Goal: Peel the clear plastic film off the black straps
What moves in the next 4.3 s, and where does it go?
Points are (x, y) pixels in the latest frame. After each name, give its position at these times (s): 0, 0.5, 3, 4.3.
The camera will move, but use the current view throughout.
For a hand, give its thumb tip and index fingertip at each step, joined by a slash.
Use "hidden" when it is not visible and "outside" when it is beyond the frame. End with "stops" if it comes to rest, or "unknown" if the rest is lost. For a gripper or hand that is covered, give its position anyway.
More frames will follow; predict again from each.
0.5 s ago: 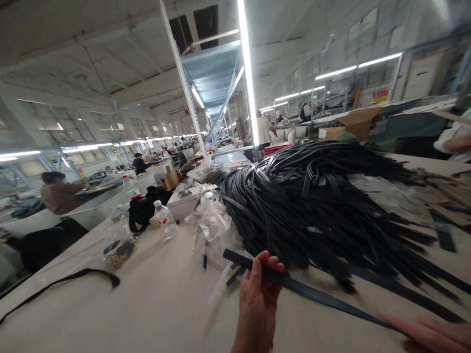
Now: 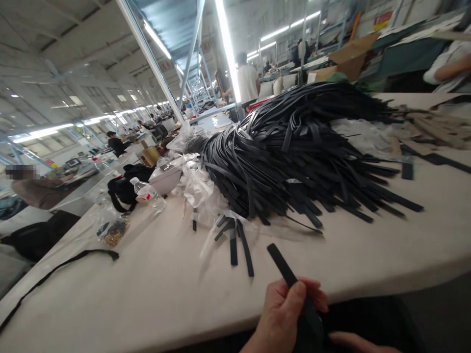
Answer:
black strap: (298, 294) (371, 316) (277, 304) (218, 331)
clear plastic sleeve: hidden hidden (123, 326) (138, 318)
left hand: (298, 279)/(314, 285) (380, 314)/(391, 311) (173, 294)/(173, 301) (198, 323)/(205, 322)

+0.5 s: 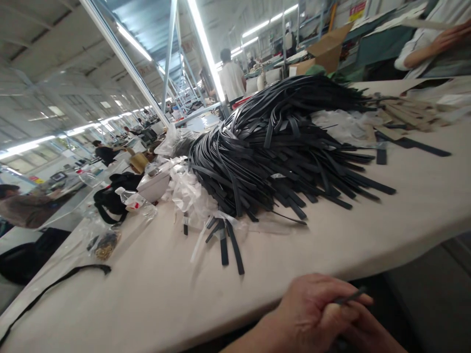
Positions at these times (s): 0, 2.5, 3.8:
black strap: (347, 299) (263, 299) (209, 333)
clear plastic sleeve: hidden (113, 341) (128, 331)
left hand: (350, 298)/(363, 293) (164, 302)/(163, 309) (188, 327)/(197, 325)
right hand: (327, 309)/(322, 317) (259, 327)/outside (224, 342)/outside

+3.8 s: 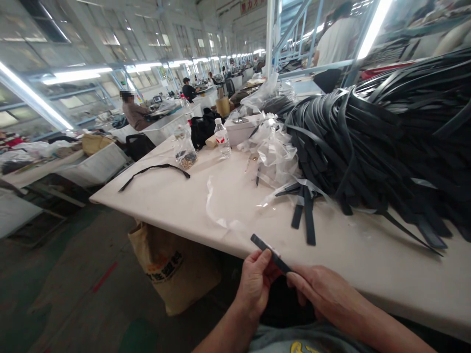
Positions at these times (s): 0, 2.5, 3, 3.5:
black strap: (278, 262) (267, 250) (268, 248) (313, 304)
clear plastic sleeve: (217, 219) (250, 239) (268, 248) (313, 304)
left hand: (265, 247)/(265, 250) (303, 269)/(302, 273) (242, 227)/(250, 225) (312, 223)/(314, 222)

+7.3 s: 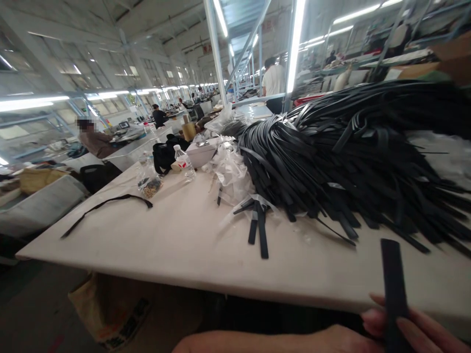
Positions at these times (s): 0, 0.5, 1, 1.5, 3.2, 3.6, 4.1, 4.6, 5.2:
black strap: hidden (371, 277) (387, 289) (310, 278) (301, 279) (249, 281) (233, 278) (230, 277) (237, 282)
clear plastic sleeve: hidden hidden (297, 242) (294, 291) (95, 239) (158, 250) (158, 254) (159, 251) (161, 262)

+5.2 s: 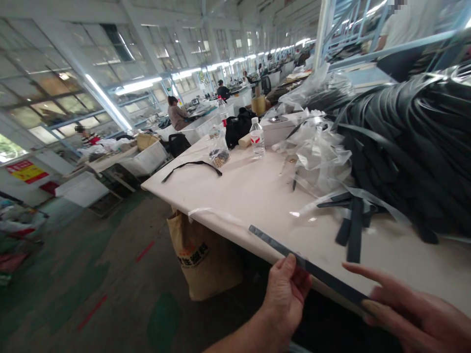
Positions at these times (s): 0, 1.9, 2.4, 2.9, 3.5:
black strap: (324, 277) (299, 256) (291, 261) (327, 313) hidden
clear plastic sleeve: (239, 225) (270, 233) (291, 261) (327, 313) hidden
left hand: (295, 256)/(296, 261) (315, 262)/(317, 266) (266, 228)/(276, 227) (340, 227)/(348, 227) unknown

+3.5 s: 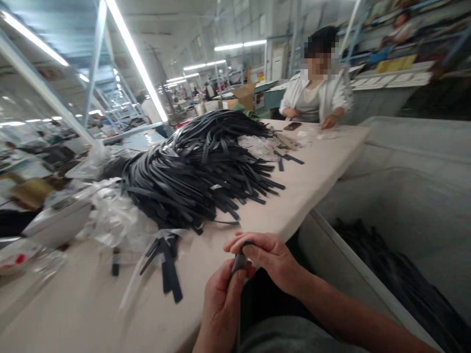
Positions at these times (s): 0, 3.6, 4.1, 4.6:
left hand: (244, 269)/(253, 271) (242, 323)/(252, 299) (190, 252)/(188, 246) (184, 251)/(189, 250)

